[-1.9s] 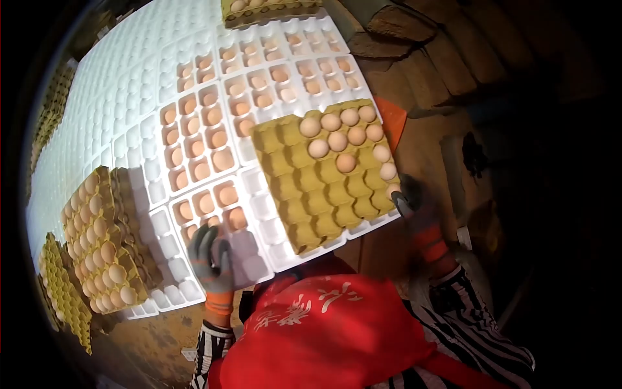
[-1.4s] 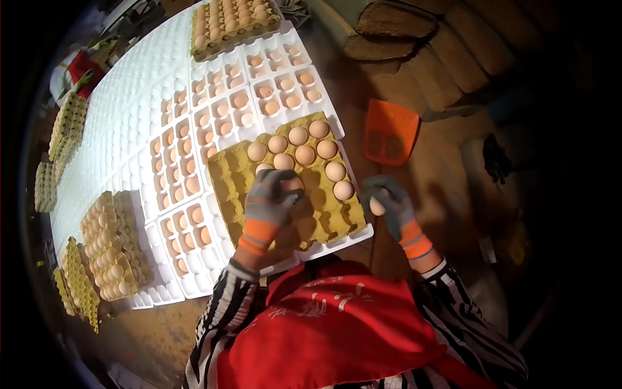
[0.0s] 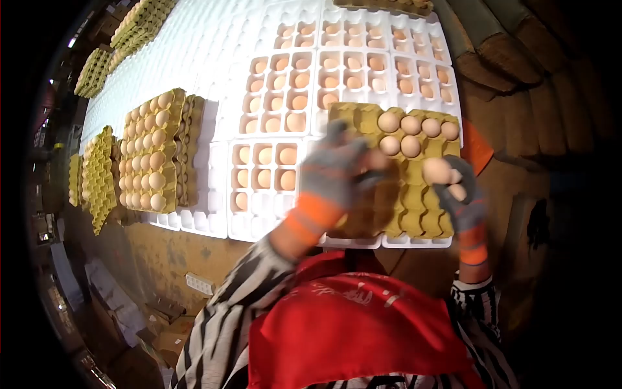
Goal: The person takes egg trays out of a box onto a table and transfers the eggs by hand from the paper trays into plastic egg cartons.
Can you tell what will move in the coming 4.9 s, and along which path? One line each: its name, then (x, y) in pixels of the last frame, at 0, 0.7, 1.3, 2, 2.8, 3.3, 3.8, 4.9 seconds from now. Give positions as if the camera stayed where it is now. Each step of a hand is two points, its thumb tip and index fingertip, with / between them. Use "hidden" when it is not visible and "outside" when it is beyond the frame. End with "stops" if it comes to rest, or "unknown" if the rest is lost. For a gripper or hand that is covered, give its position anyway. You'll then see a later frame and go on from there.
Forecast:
yellow paper egg tray: (397, 173) (397, 173) (397, 173) (397, 173) (397, 173) (397, 173) (387, 175) (228, 124)
handful of eggs: (444, 176) (266, 242) (284, 232) hidden hidden hidden hidden hidden
handful of eggs: (374, 160) (247, 238) hidden hidden hidden hidden hidden hidden
handful of eggs: (399, 146) (399, 146) (399, 146) (359, 125) (271, 197) (291, 208) hidden hidden
handful of eggs: (440, 128) (440, 128) (440, 128) (475, 152) (439, 124) (317, 151) (337, 104) (350, 91)
left hand: (371, 176)/(362, 147) (254, 238)/(244, 211) (247, 225)/(245, 212) (371, 126)/(365, 110) (278, 200)/(260, 181) (300, 215)/(295, 189) (338, 217)/(319, 185) (186, 210)/(175, 194)
right hand: (428, 185)/(439, 163) (281, 231)/(281, 210) (312, 254)/(298, 237) (475, 147)/(473, 125) (432, 138)/(434, 113) (301, 153)/(297, 136) (316, 106)/(322, 91) (335, 90)/(334, 79)

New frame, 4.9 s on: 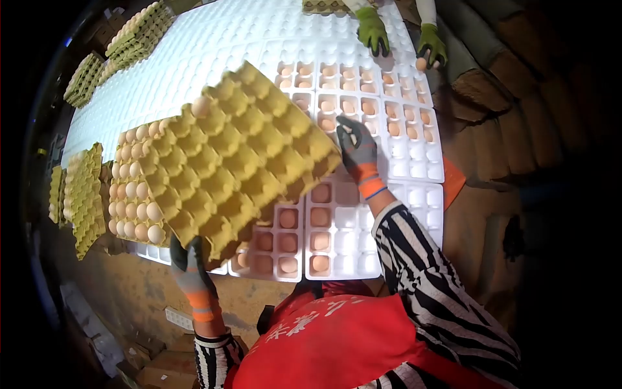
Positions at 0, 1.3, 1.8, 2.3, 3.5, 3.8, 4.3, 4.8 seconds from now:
yellow paper egg tray: (238, 160) (224, 208) (62, 202) (79, 203) (87, 197) stops
handful of eggs: hidden hidden hidden hidden (152, 217) (158, 200) (155, 198) (431, 183)
handful of eggs: hidden hidden hidden hidden (116, 220) (120, 204) (133, 185) (371, 171)
left hand: (193, 245)/(179, 227) (177, 291)/(162, 272) (76, 236)/(73, 244) (89, 237)/(88, 238) (119, 222)/(120, 205) (120, 210)/(122, 194) (133, 201)/(133, 178) (369, 185)/(368, 159)
right hand: (337, 134)/(336, 123) (392, 171)/(401, 152) (437, 184)/(443, 168) (326, 166)/(333, 144) (143, 220)/(147, 201) (149, 207)/(157, 181) (153, 210)/(159, 183) (420, 188)/(432, 175)

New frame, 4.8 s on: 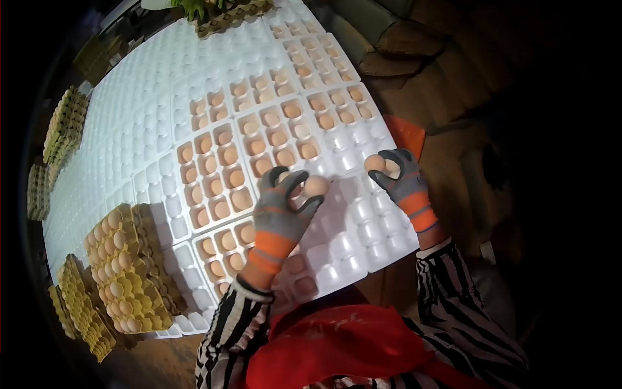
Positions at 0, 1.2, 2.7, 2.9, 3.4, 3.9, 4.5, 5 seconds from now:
handful of eggs: (382, 166) (403, 186) hidden hidden hidden hidden hidden hidden
handful of eggs: (309, 187) (313, 204) hidden hidden hidden hidden hidden hidden
handful of eggs: hidden hidden (118, 259) (124, 240) (114, 216) (314, 236) (400, 213) (335, 159)
handful of eggs: hidden hidden (90, 262) (103, 253) (101, 227) (165, 259) (290, 240) (285, 178)
left hand: (313, 202)/(301, 176) (317, 206)/(317, 189) (95, 258)/(92, 248) (108, 257)/(103, 242) (104, 237)/(103, 225) (171, 269)/(155, 246) (300, 244)/(286, 221) (297, 182)/(290, 162)
right hand: (372, 176)/(381, 157) (400, 192)/(399, 177) (118, 264)/(115, 240) (118, 249)/(114, 226) (117, 230)/(114, 209) (302, 247)/(310, 222) (400, 209)/(392, 193) (329, 161)/(326, 143)

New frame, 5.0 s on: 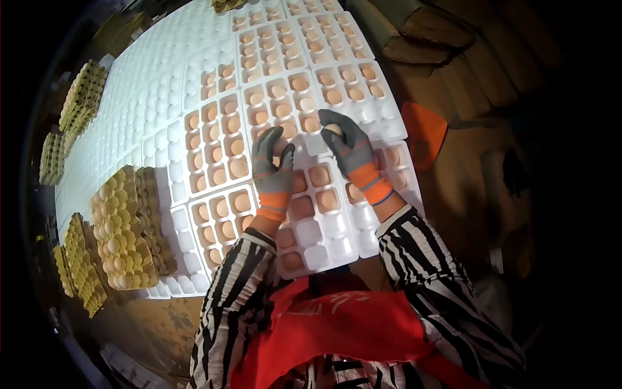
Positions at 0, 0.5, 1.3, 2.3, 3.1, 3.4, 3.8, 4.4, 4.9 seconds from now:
handful of eggs: hidden hidden (115, 265) (196, 250) (403, 228) (410, 210) (406, 206) hidden hidden
handful of eggs: hidden (98, 287) (88, 290) (100, 226) (314, 246) (278, 257) hidden hidden hidden
handful of eggs: hidden hidden hidden hidden hidden hidden hidden (97, 215) (102, 196)
left hand: (292, 153)/(285, 132) (139, 275)/(118, 252) (97, 283)/(92, 271) (105, 236)/(100, 219) (320, 249)/(311, 222) (281, 256)/(270, 241) (320, 280)/(317, 258) (108, 260)/(101, 247) (104, 241)/(99, 229)
right hand: (325, 134)/(324, 115) (180, 201)/(168, 181) (118, 273)/(112, 256) (189, 248)/(196, 231) (401, 212)/(395, 193) (408, 206)/(404, 190) (402, 204)/(400, 188) (103, 225)/(96, 212) (103, 203)/(99, 183)

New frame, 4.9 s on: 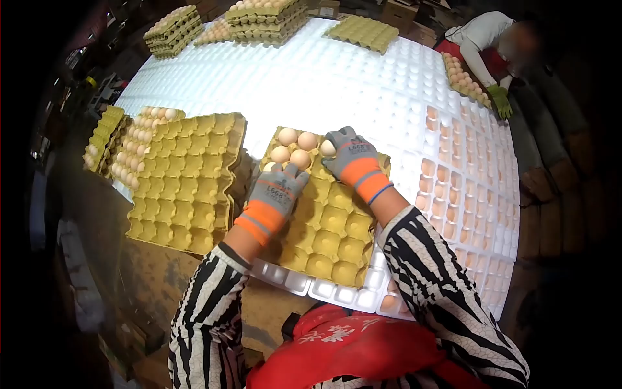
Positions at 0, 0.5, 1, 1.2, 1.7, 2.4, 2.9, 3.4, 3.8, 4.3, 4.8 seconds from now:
handful of eggs: (329, 148) (304, 134) (465, 253) (498, 309) (502, 314) (505, 249) hidden hidden hidden hidden hidden
handful of eggs: (275, 170) (295, 150) (310, 160) (448, 279) (475, 308) (502, 252) hidden hidden hidden hidden hidden
handful of eggs: hidden hidden hidden hidden hidden hidden (318, 189) (283, 171) (279, 160) (299, 136) (525, 243)
handful of eggs: hidden hidden hidden hidden hidden hidden (261, 223) (252, 223) (251, 241) (333, 237) (406, 229)
left hand: (290, 191)/(297, 175) (291, 164)/(300, 146) (306, 175)/(309, 149) (439, 288)/(452, 267) (471, 322)/(482, 308) (500, 263)/(508, 248) (273, 249)/(247, 231) (251, 246)/(247, 237) (237, 245)/(238, 228) (262, 226)/(252, 203) (408, 238)/(402, 215)
right hand: (327, 155)/(333, 131) (307, 141)/(300, 133) (457, 261)/(470, 245) (490, 312)/(501, 301) (499, 316)/(506, 306) (504, 252)/(509, 241) (391, 235)/(382, 216) (286, 168)/(274, 155) (287, 163)/(274, 144) (294, 163)/(289, 143) (516, 243)/(522, 237)

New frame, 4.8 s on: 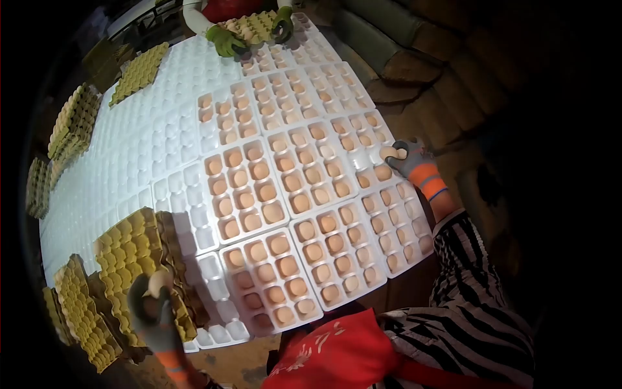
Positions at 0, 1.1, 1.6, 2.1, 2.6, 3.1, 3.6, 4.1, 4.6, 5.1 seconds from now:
yellow paper egg tray: (141, 270) (141, 270) (141, 270) (141, 270) (141, 270) (135, 281) (74, 294) (85, 323) hidden hidden
handful of eggs: (392, 154) (413, 165) (198, 194) hidden hidden hidden hidden hidden hidden hidden
brown egg: (98, 247) (98, 247) (98, 247) (98, 247) (180, 172) hidden hidden hidden hidden hidden
left hand: (164, 291)/(145, 276) (391, 191)/(393, 173) (218, 321)/(202, 307) (133, 315)/(110, 301) (141, 314)/(119, 298) (143, 314)/(124, 300) unknown
right hand: (382, 161)/(390, 146) (410, 164)/(407, 156) (201, 204)/(195, 182) (93, 255)/(86, 232) (173, 180)/(176, 164) (167, 304)/(161, 263) (101, 320)/(90, 278) (98, 316)/(91, 287) unknown

